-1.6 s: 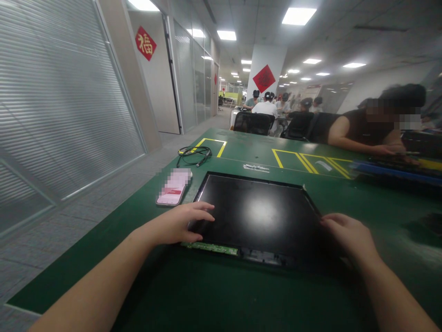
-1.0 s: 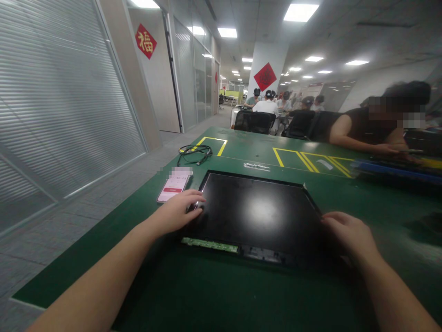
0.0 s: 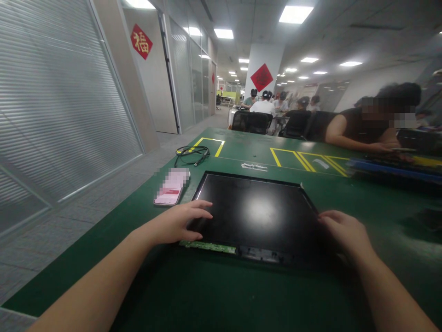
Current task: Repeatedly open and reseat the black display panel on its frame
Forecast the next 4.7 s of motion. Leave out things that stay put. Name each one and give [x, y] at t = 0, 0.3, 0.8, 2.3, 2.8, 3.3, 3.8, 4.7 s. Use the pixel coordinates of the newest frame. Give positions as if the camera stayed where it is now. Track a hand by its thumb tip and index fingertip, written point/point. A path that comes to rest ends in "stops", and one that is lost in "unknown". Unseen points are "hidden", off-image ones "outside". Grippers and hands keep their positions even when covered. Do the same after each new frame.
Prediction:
left hand: [198, 237]/[212, 221] [197, 236]/[211, 225] [199, 235]/[209, 216] [189, 208]/[200, 204] [187, 207]/[199, 200] [187, 207]/[201, 200] unknown

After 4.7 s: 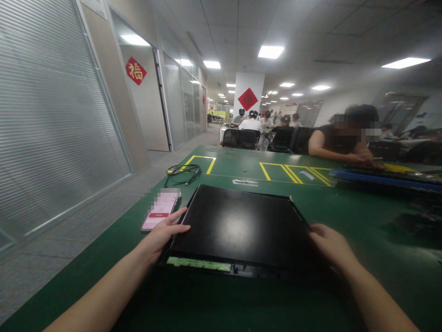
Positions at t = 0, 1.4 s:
left hand: [193, 229]/[185, 209] [195, 223]/[194, 204]

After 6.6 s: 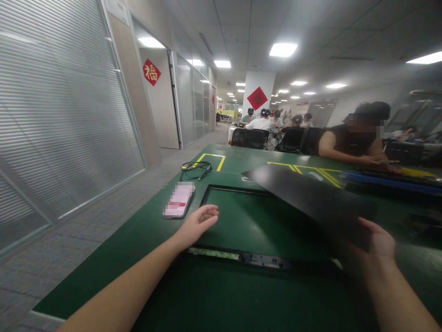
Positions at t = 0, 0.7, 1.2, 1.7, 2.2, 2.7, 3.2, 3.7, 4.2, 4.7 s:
black display panel: hidden [269, 211] [261, 209] [249, 207] [251, 208] [251, 207] [255, 213] [257, 216] [254, 222] [251, 221]
left hand: [219, 217]/[218, 211] [204, 209]/[208, 191] [209, 220]/[213, 195] [200, 206]/[201, 187] [205, 208]/[206, 188] [205, 208]/[206, 188] [212, 215]/[212, 199] [211, 220]/[208, 205] [206, 210]/[206, 202] [206, 209]/[205, 200]

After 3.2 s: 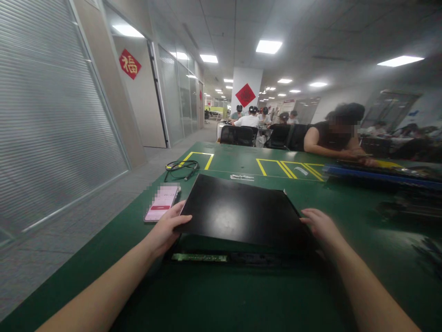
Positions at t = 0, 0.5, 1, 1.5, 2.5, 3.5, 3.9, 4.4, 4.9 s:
black display panel: [243, 212] [245, 215] [242, 220] [239, 220] [238, 219] [241, 222] stops
left hand: [196, 218]/[197, 200] [196, 222]/[193, 207] [191, 212]/[191, 203] [191, 211]/[190, 201] [196, 216]/[194, 207] [193, 214]/[193, 208] [191, 220]/[196, 216] [187, 221]/[192, 217] [185, 222]/[193, 215]
right hand: [301, 212]/[300, 213] [299, 214]/[298, 218] [299, 216]/[298, 220] [298, 217]/[296, 223] [296, 220]/[293, 223] [302, 218]/[299, 222] stops

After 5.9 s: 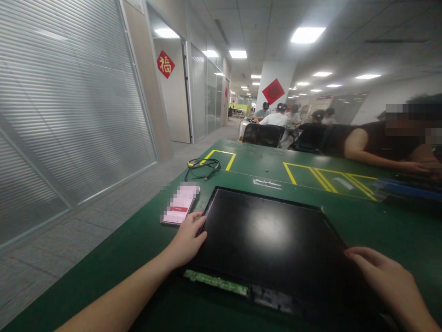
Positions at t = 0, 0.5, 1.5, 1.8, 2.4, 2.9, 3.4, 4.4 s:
left hand: [204, 232]/[211, 219] [201, 261]/[216, 237] [205, 245]/[215, 231] [202, 237]/[208, 219] [197, 226]/[208, 214] [210, 224]/[209, 208] [212, 224]/[206, 207] [217, 229]/[215, 205]
right hand: [349, 250]/[346, 256] [346, 251]/[339, 250] [337, 252]/[329, 253] [338, 252]/[328, 253] [352, 251]/[344, 252] [346, 252]/[343, 255] stops

